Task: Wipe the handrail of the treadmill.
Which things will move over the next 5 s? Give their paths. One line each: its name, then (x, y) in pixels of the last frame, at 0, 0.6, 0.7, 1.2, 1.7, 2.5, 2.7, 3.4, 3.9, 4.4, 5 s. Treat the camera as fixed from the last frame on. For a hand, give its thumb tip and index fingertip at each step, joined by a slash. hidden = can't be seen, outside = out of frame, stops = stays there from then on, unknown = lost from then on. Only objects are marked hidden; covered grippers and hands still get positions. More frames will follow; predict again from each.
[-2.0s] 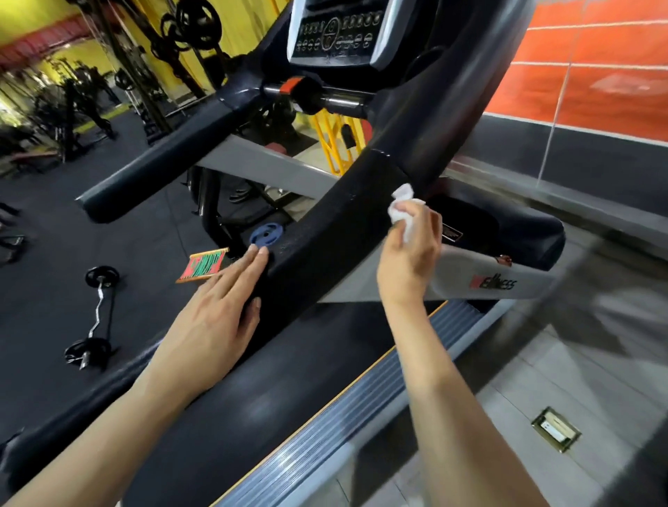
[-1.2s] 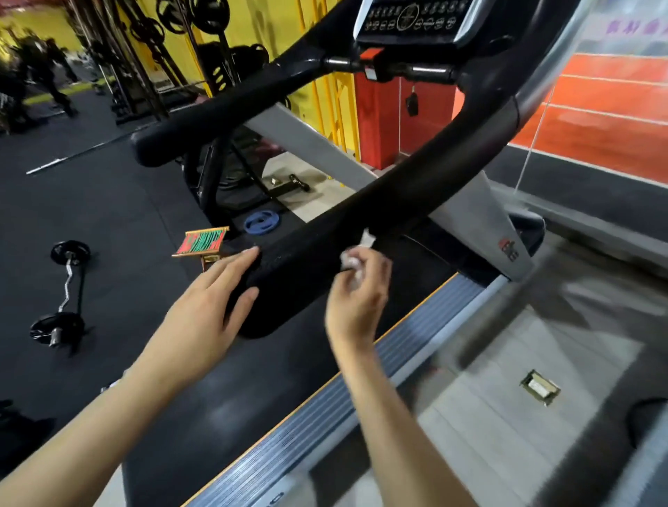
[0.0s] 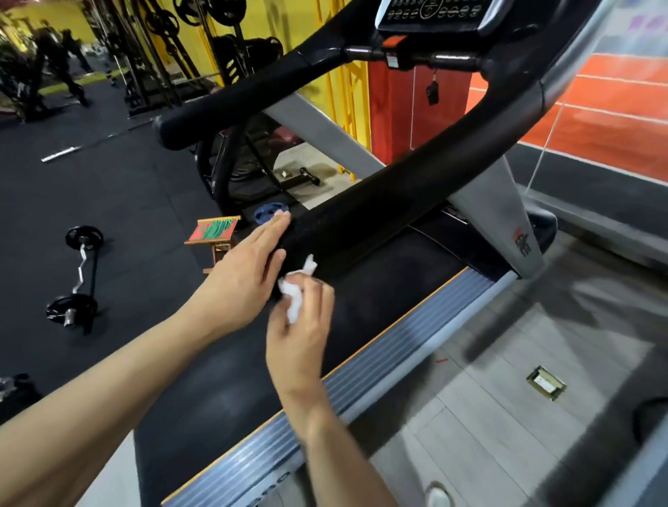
white cleaning wipe: (296, 287) (266, 230) (290, 210) (356, 174) (425, 131) (542, 55) (505, 108) (553, 72) (533, 150) (515, 170) (493, 182)
left hand: (280, 249)/(286, 210) (278, 262)/(256, 226) (277, 262)/(250, 226) (321, 247)/(326, 216) (404, 200)/(399, 166) (457, 155)/(442, 126) (462, 146)/(442, 125) (503, 136)/(508, 92) (493, 156)/(507, 116) (470, 171)/(491, 134) (471, 175)/(498, 137)
right hand: (292, 300)/(287, 281) (277, 249)/(259, 242) (318, 223)/(295, 217) (383, 180)/(360, 176) (445, 142)/(425, 140) (551, 79)/(541, 58) (502, 138)/(503, 108) (553, 100)/(554, 77) (532, 167)/(534, 149) (523, 181)/(515, 173) (477, 201)/(487, 183)

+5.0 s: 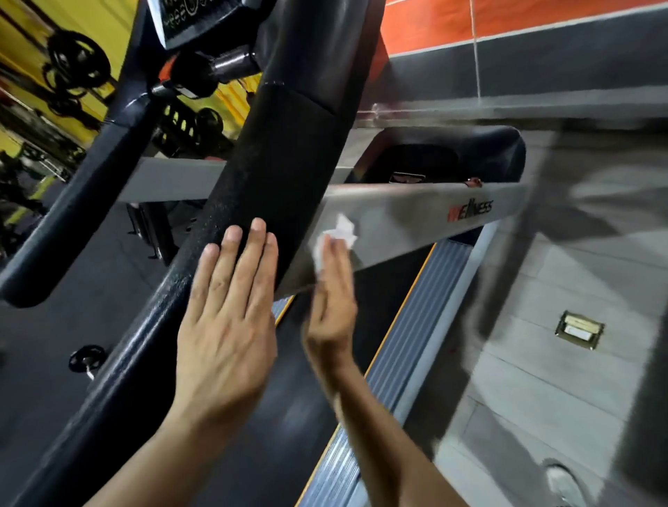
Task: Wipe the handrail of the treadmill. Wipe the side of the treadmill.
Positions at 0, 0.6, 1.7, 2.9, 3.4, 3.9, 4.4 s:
white cleaning wipe: (335, 239) (347, 235) (397, 176) (429, 237) (433, 223) (417, 196) hidden
left hand: (251, 301)/(255, 231) (250, 337)/(262, 271) (340, 274)/(341, 231) (361, 273)/(360, 236) (383, 251)/(384, 215) (386, 249)/(378, 216) (407, 248)/(397, 216)
right hand: (323, 280)/(329, 244) (337, 275)/(343, 237) (406, 185)/(392, 179) (422, 254)/(428, 233) (427, 237)/(429, 216) (419, 215)/(413, 193) (440, 192)/(425, 182)

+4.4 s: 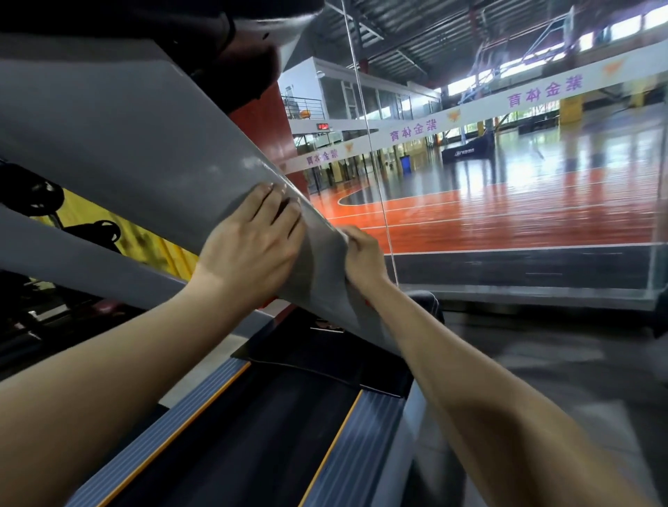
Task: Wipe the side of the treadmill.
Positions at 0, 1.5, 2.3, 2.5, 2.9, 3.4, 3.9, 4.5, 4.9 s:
white cleaning wipe: hidden (370, 267) (406, 305) (387, 298) (390, 312) (409, 324) (408, 301) (400, 296) (404, 294)
left hand: (293, 226)/(288, 200) (361, 276)/(358, 250) (370, 276)/(375, 249) (372, 276)/(374, 249) (369, 276)/(371, 251) (370, 279)/(376, 252) (399, 299)/(400, 276) (395, 296)/(397, 275) (412, 306)/(409, 288)
right hand: (352, 244)/(335, 232) (355, 303)/(365, 268) (401, 328)/(408, 302) (383, 324)/(388, 295) (382, 345)/(390, 312) (402, 347)/(407, 322) (407, 330)/(410, 303) (413, 313)/(402, 297) (418, 314)/(405, 298)

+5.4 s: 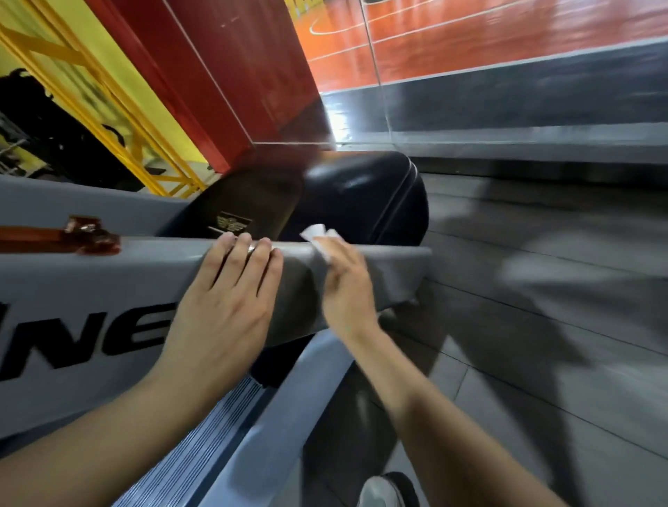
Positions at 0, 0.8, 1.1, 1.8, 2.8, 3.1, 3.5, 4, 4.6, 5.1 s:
white cleaning wipe: (318, 236) (423, 243) (431, 260) (399, 254) (359, 241) (375, 256) (366, 278) (379, 298) (402, 287) (340, 304)
left hand: (252, 282)/(260, 241) (360, 272)/(353, 251) (353, 271)/(353, 246) (362, 264)/(359, 244) (317, 295)/(325, 250) (266, 316)/(283, 263) (191, 338)/(208, 271) (198, 338)/(208, 270) (247, 334)/(261, 273) (223, 335)/(238, 273)
right hand: (335, 269)/(311, 238) (425, 254)/(419, 244) (420, 278)/(424, 261) (386, 285)/(395, 261) (349, 275)/(359, 242) (363, 272)/(378, 248) (351, 309)/(365, 275) (365, 317)/(379, 291) (393, 299)/(399, 280) (322, 334)/(336, 304)

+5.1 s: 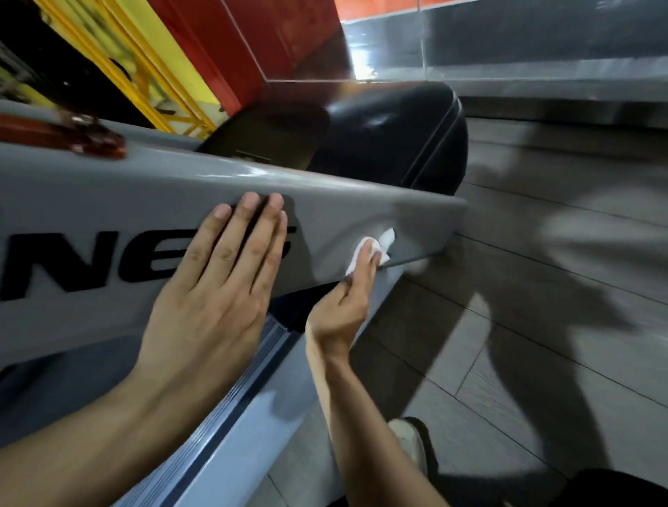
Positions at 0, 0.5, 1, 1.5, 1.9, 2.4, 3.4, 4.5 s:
white cleaning wipe: (372, 250) (333, 262) (329, 262) (365, 201) (341, 162) (414, 180) (410, 232) outside
left hand: (250, 271)/(267, 198) (14, 305)/(13, 191) (15, 312)/(15, 190) (37, 300)/(50, 189) (131, 273)/(173, 181) (304, 230)/(326, 172) (335, 249)/(343, 216) outside
right hand: (350, 281)/(366, 250) (310, 311)/(334, 256) (305, 313)/(329, 256) (351, 250)/(364, 195) (348, 212)/(339, 169) (412, 210)/(408, 184) (412, 241)/(401, 219) unknown

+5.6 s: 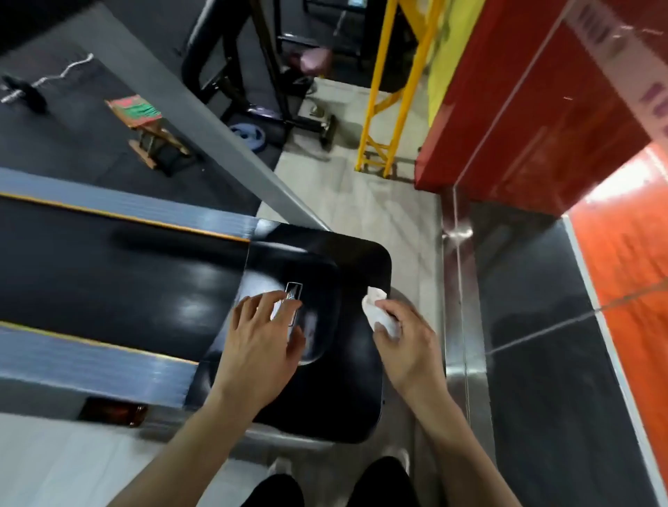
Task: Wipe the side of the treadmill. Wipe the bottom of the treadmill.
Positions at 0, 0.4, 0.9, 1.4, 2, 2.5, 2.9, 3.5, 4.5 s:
white cleaning wipe: (378, 310) (351, 273) (329, 300) (290, 281) (242, 280) (237, 283) (232, 309) (262, 270) (221, 352)
left hand: (291, 329)/(293, 310) (311, 343)/(300, 327) (318, 368)/(305, 364) (290, 332)/(279, 334) (261, 344)/(242, 352) (260, 346)/(242, 352) (258, 350)/(241, 354) (258, 353)/(244, 357) (279, 367)/(261, 367)
right hand: (380, 331)/(378, 308) (360, 285)/(348, 271) (339, 306)/(326, 302) (296, 282)/(287, 282) (252, 284)/(244, 283) (247, 284)/(239, 289) (239, 311)/(238, 317) (271, 272)/(263, 272) (239, 348)/(223, 355)

